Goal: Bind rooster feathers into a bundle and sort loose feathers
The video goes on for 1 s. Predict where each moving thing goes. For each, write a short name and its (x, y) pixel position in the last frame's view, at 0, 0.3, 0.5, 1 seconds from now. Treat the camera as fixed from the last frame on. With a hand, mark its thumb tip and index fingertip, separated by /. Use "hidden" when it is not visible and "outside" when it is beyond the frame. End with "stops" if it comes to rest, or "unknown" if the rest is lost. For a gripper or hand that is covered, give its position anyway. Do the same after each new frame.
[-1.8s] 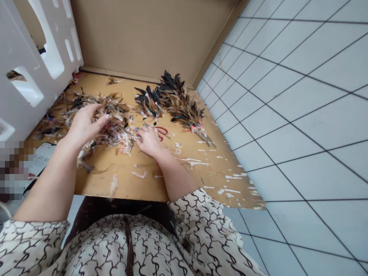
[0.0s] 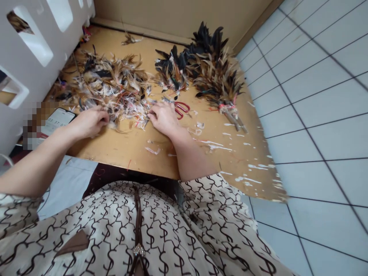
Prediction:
left hand: (105, 121)/(107, 124) (113, 104)/(116, 106) (107, 100)/(110, 101) (146, 96)/(143, 98)
right hand: (149, 114)/(148, 116) (152, 112)/(151, 115) (152, 111)/(151, 114) (146, 104)/(146, 104)

